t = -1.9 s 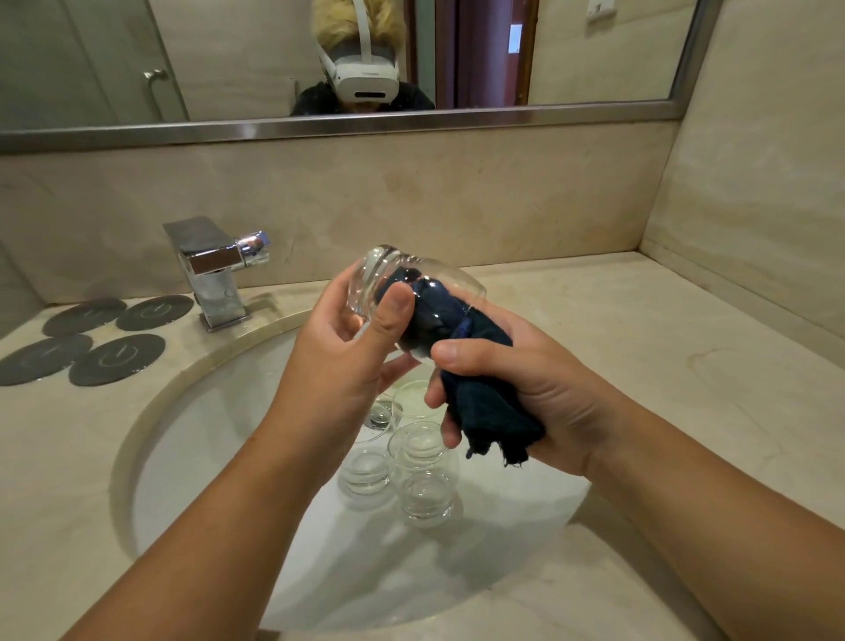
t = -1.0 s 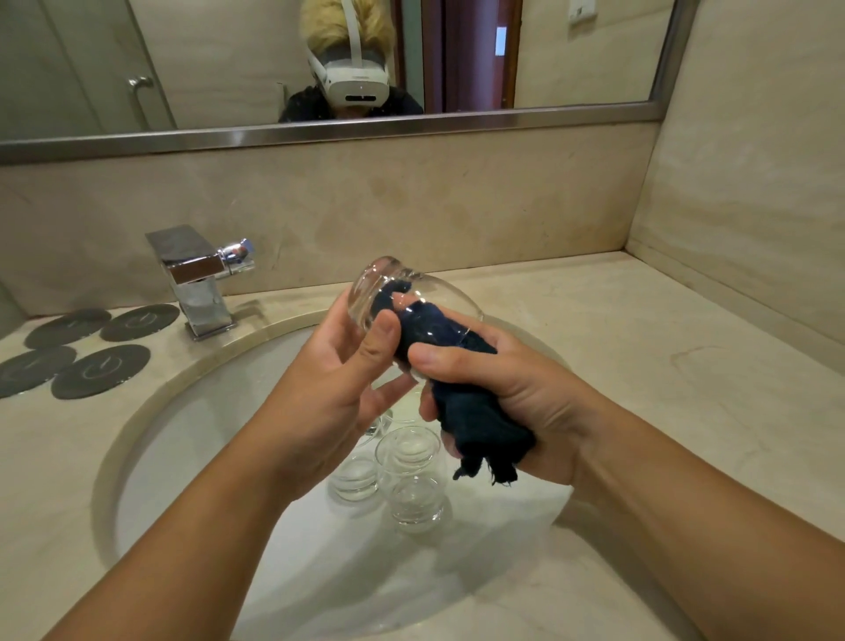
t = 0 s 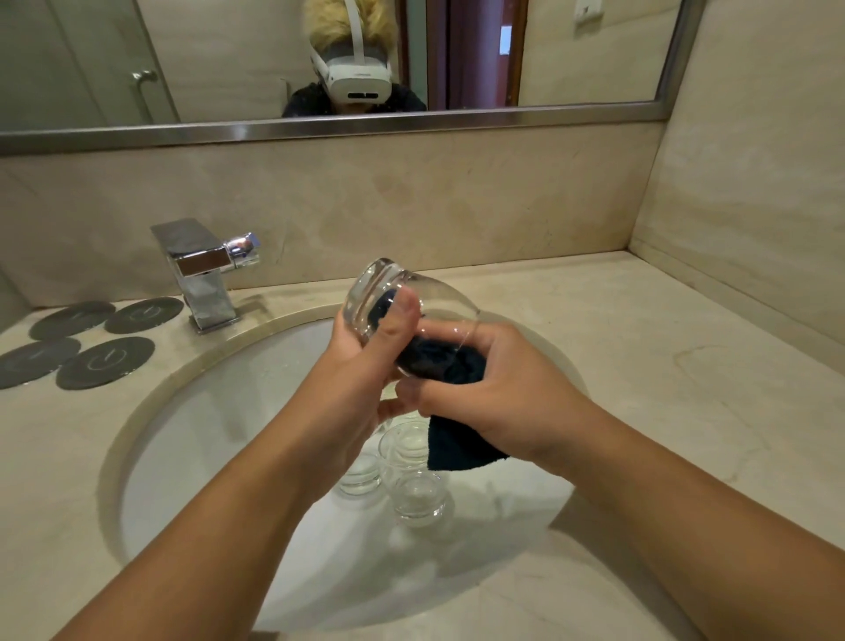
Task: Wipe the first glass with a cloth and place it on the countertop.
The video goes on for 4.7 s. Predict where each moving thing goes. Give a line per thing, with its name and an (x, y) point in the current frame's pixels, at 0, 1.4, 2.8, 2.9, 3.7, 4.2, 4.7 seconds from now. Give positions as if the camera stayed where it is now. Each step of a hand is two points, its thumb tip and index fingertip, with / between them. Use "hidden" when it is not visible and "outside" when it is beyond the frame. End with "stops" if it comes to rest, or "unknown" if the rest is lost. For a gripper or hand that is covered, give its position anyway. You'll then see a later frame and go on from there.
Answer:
clear drinking glass: (411, 315) (417, 308) (414, 297) (418, 301) (401, 311) (401, 300) (420, 297)
left hand: (420, 294)/(416, 289) (418, 301)/(414, 291) (416, 273)/(405, 285) (417, 293)/(426, 294) (409, 282)/(461, 338) (395, 261)/(462, 311) (418, 283)/(410, 288)
right hand: (403, 390)/(379, 338) (403, 377)/(387, 317) (403, 364)/(394, 303) (402, 363)/(388, 309) (389, 391)/(367, 322) (394, 360)/(375, 305) (398, 361)/(386, 300)

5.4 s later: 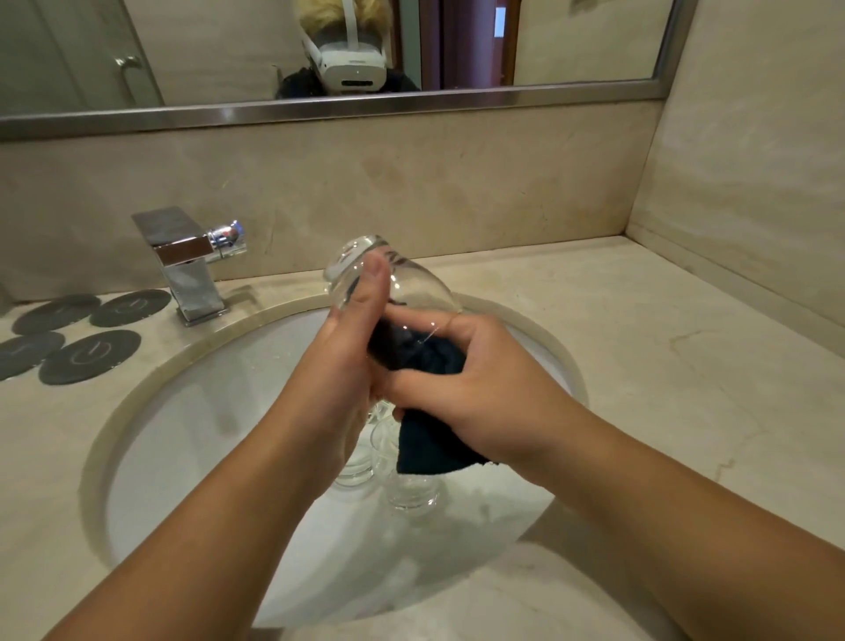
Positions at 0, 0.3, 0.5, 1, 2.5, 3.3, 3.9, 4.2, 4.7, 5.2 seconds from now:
clear drinking glass: (392, 297) (389, 293) (390, 287) (401, 286) (391, 290) (411, 283) (395, 287) (390, 290) (394, 282) (392, 295)
dark blue cloth: (433, 391) (442, 394) (446, 382) (445, 384) (435, 380) (442, 371) (444, 375) (437, 391) (450, 373) (436, 393)
left hand: (398, 263)/(433, 297) (393, 272)/(437, 299) (395, 260)/(430, 303) (417, 277)/(415, 289) (405, 277)/(444, 314) (405, 282)/(427, 294) (401, 273)/(435, 299) (384, 253)/(426, 298) (396, 261)/(421, 285) (388, 271)/(424, 290)
right hand: (386, 379)/(349, 311) (372, 375)/(352, 305) (388, 348)/(363, 303) (389, 366)/(357, 308) (389, 371)/(352, 305) (398, 344)/(385, 283) (386, 351)/(364, 288) (375, 369)/(361, 295) (391, 342)/(367, 282) (371, 354)/(359, 297)

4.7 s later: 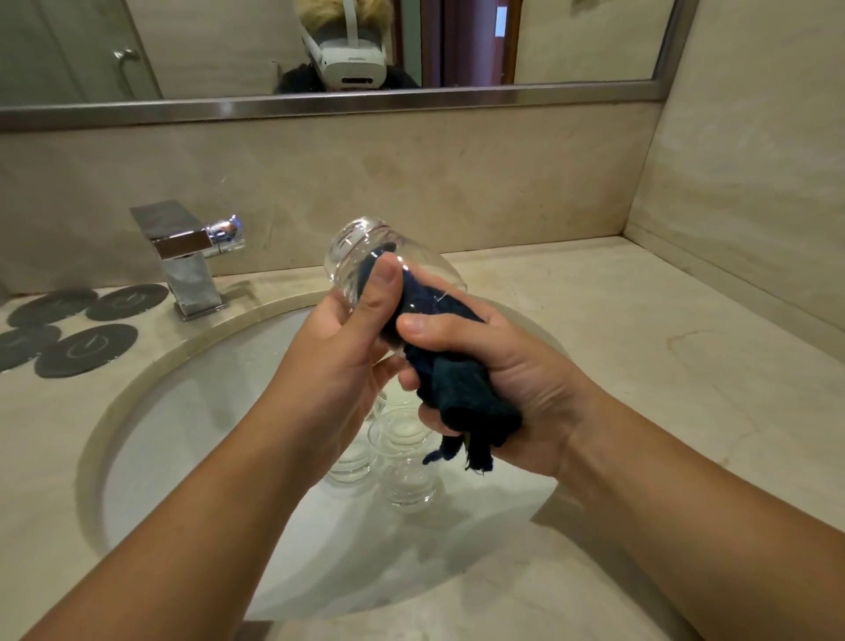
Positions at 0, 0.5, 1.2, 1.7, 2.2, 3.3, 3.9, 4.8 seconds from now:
dark blue cloth: (449, 369) (434, 389) (436, 372) (459, 356) (459, 366) (451, 377) (469, 361) (465, 360)
left hand: (396, 256)/(420, 282) (387, 267)/(423, 287) (397, 266)/(444, 298) (402, 271)/(426, 284) (403, 256)/(431, 295) (394, 254)/(424, 291) (405, 269)/(424, 281) (400, 283)/(412, 281)
right hand: (391, 337)/(367, 277) (370, 349)/(359, 292) (382, 334)/(367, 285) (417, 296)/(377, 261) (415, 292)/(369, 282) (388, 330)/(373, 304) (428, 273)/(374, 289) (430, 279)/(391, 292)

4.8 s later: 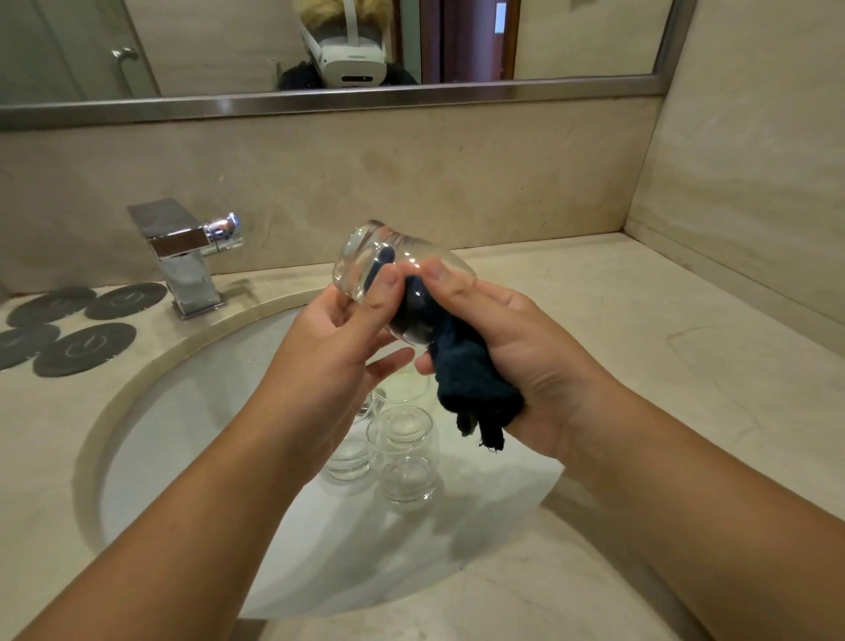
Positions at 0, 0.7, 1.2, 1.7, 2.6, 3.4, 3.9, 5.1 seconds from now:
clear drinking glass: (400, 278) (399, 284) (395, 283) (397, 289) (391, 305) (401, 292) (405, 292) (371, 299)
dark blue cloth: (462, 357) (460, 364) (458, 361) (463, 357) (462, 360) (472, 339) (489, 330) (455, 315)
left hand: (397, 280)/(410, 278) (390, 273)/(406, 281) (393, 257)/(403, 265) (380, 283)/(399, 258) (349, 252)/(412, 297) (373, 277)/(394, 284) (427, 333)/(397, 277) (369, 267)/(397, 305)
right hand: (426, 275)/(388, 289) (412, 285)/(390, 286) (412, 287)/(393, 277) (414, 288)/(394, 282) (409, 307)/(402, 307) (439, 272)/(427, 284) (452, 263)/(443, 270) (422, 288)/(419, 267)

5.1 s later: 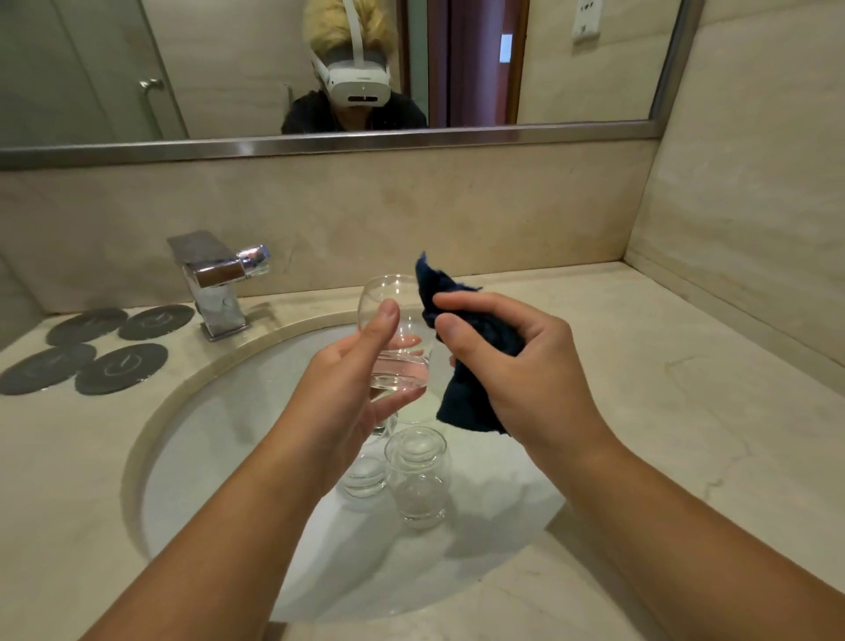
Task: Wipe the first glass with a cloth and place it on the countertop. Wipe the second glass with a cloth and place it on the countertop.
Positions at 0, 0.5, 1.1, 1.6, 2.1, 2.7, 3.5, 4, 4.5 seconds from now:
clear drinking glass: (395, 330) (323, 338) (27, 382) outside outside (66, 298) stops
dark blue cloth: (473, 348) (408, 351) (124, 417) (31, 418) (120, 344) (132, 362) (195, 381) (405, 361) (430, 370)
left hand: (396, 303)/(416, 334) (299, 326)/(313, 345) (63, 411)/(44, 365) outside (26, 283)/outside (93, 288)/(38, 271) (70, 320)/(34, 289) (252, 414)/(243, 377) (378, 471)/(372, 383)
right hand: (443, 323)/(441, 305) (379, 321)/(373, 302) (82, 348)/(78, 334) outside (79, 328)/(74, 312) (90, 346)/(88, 333) (153, 370)/(146, 349) (375, 335)/(370, 314) (407, 322)/(407, 316)

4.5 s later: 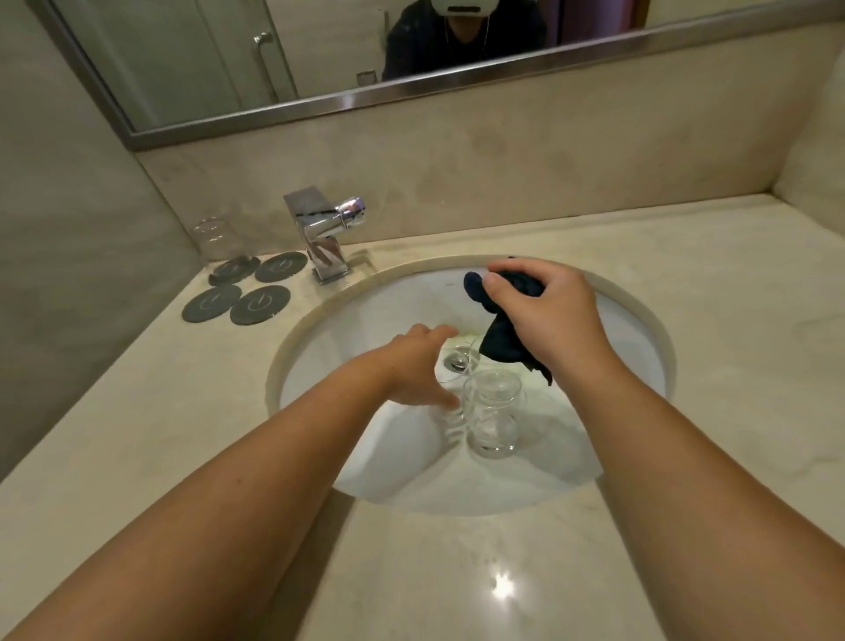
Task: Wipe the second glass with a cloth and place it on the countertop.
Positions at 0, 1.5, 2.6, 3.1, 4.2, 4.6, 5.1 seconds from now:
dark blue cloth: (507, 319) (478, 314) (448, 327) (417, 324) (435, 324) stops
clear drinking glass: (452, 387) (417, 337) (394, 302) (375, 288) (394, 279) (390, 278) (394, 290)
left hand: (458, 405)/(456, 326) (439, 360)/(413, 321) (425, 314)/(398, 285) (381, 272)/(392, 272) (350, 265)/(385, 265) (385, 267)/(373, 255) (406, 290)/(384, 249)
right hand: (486, 272)/(486, 266) (463, 262)/(443, 261) (441, 263)/(427, 247) (415, 283)/(400, 240) (440, 263)/(436, 223) (436, 269)/(431, 223) (436, 270)/(431, 228)

